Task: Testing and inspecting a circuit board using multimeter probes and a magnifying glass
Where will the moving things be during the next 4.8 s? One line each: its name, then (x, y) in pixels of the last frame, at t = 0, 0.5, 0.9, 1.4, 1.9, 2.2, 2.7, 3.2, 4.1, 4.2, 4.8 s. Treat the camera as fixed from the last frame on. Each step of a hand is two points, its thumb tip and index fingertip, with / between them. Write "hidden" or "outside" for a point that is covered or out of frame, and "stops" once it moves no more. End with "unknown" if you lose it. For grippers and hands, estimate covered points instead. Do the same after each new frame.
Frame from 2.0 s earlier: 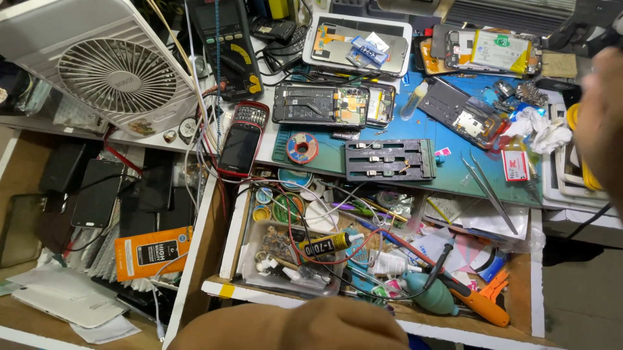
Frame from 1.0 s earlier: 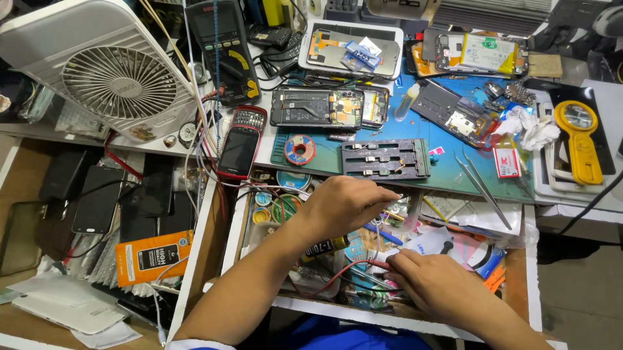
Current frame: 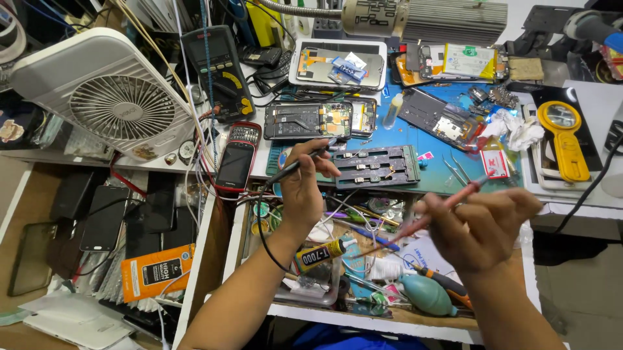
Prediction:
black multimeter probe: (300, 162) (379, 175) (384, 169) (383, 169) (352, 157) (353, 157) (360, 161) (359, 161) (362, 161) (363, 162) (368, 165)
red multimeter probe: (443, 206) (438, 162) (442, 162) (444, 163) (449, 179) (441, 181) (439, 182) (433, 182) (440, 187) stops
left hand: (306, 159)/(328, 146) (392, 167)/(389, 158) (396, 172)/(393, 161) (396, 165)/(389, 161) (372, 147)/(382, 130) (373, 148)/(385, 145) (383, 157)/(382, 154) (381, 156)/(380, 156) (383, 162)/(380, 162) (385, 162)/(382, 162) (387, 166)/(385, 166)
right hand: (412, 209)/(422, 205) (421, 170)/(426, 174) (422, 171)/(428, 173) (425, 170)/(431, 171) (439, 173)/(443, 154) (433, 174)/(423, 163) (426, 173)/(413, 173) (423, 172)/(412, 173) (426, 178)/(414, 180) stops

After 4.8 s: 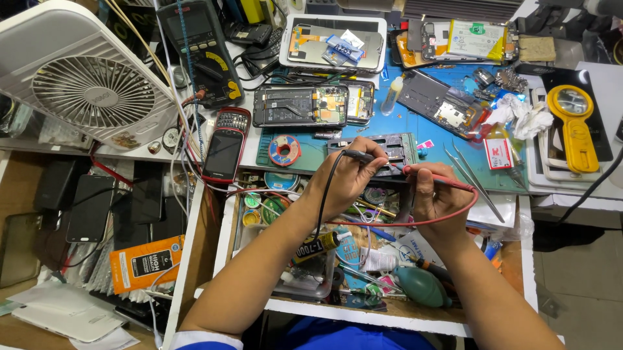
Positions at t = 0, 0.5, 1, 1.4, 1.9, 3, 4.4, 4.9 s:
red multimeter probe: (438, 179) (438, 178) (439, 178) (421, 150) (401, 140) (391, 146) stops
right hand: (424, 169)/(411, 171) (423, 169)/(410, 172) (423, 168)/(411, 172) (404, 148)/(405, 155) (391, 143)/(400, 161) (394, 156)/(402, 157) stops

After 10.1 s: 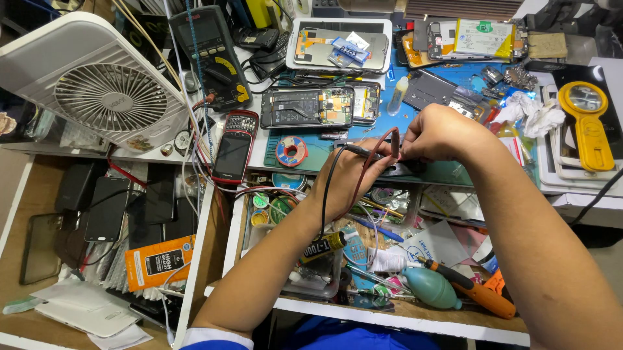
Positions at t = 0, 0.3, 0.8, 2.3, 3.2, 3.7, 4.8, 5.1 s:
red multimeter probe: (395, 143) (396, 143) (394, 143) (395, 143) (416, 144) stops
right hand: (400, 153)/(408, 158) (400, 155)/(408, 159) (400, 154)/(407, 158) (418, 143)/(401, 129) (408, 150)/(407, 143) stops

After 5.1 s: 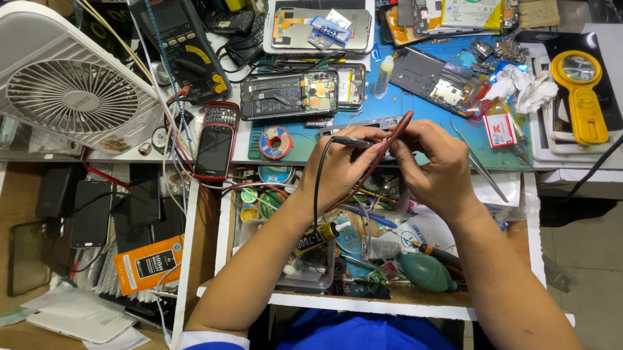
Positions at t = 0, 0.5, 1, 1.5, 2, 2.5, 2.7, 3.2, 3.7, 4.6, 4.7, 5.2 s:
red multimeter probe: (400, 127) (396, 129) (395, 128) (388, 142) (423, 128) (419, 126) (419, 126) (416, 124) (408, 123) (402, 127) stops
right hand: (392, 136)/(390, 128) (391, 138)/(389, 133) (390, 138)/(387, 132) (390, 143)/(389, 135) (403, 137)/(404, 128) (400, 137)/(401, 127) (400, 137)/(401, 126) (398, 136)/(399, 127) (393, 134)/(395, 129) (410, 126)/(408, 124) (410, 131)/(411, 132) (399, 139)/(403, 138)

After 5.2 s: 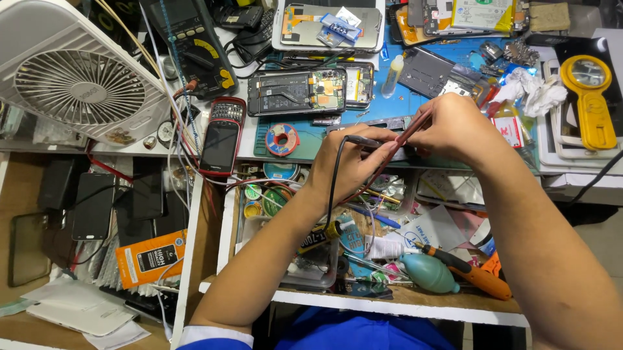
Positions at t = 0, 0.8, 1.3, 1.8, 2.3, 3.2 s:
black multimeter probe: (365, 142) (365, 142) (364, 141) (363, 142) (363, 142) (352, 155)
red multimeter probe: (414, 127) (415, 128) (414, 127) (411, 129) (421, 132) (483, 149)
right hand: (408, 138)/(412, 138) (409, 140)/(412, 139) (407, 141)/(410, 138) (418, 137)/(406, 125) (404, 138)/(403, 136) (490, 155)/(471, 98)

